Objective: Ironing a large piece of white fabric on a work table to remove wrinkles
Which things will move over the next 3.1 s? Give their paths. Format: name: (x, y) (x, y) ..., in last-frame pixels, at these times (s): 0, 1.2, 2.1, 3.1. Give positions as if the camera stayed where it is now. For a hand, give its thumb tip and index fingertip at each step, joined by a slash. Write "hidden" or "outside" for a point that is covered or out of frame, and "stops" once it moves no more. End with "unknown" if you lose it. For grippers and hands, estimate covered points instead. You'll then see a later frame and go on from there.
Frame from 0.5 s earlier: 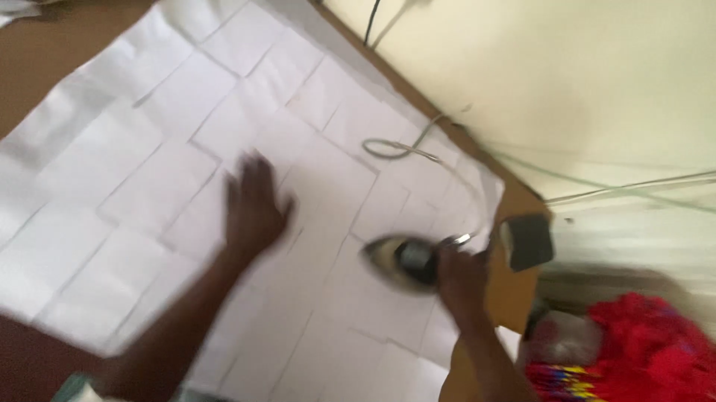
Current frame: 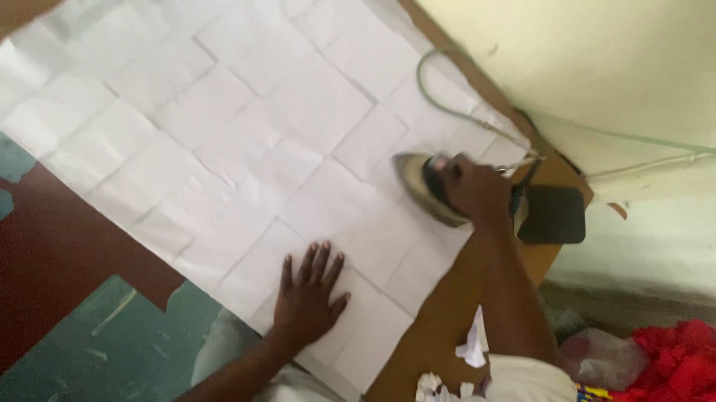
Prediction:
black and steel clothes iron: (445, 190) (332, 170) (238, 191) (166, 118)
left hand: (348, 296)/(340, 254) (246, 240)/(215, 214) (152, 131)/(129, 100) (90, 99)/(104, 92)
right hand: (440, 167)/(458, 173) (326, 129)/(342, 137) (233, 144)/(252, 156) (152, 62)/(180, 78)

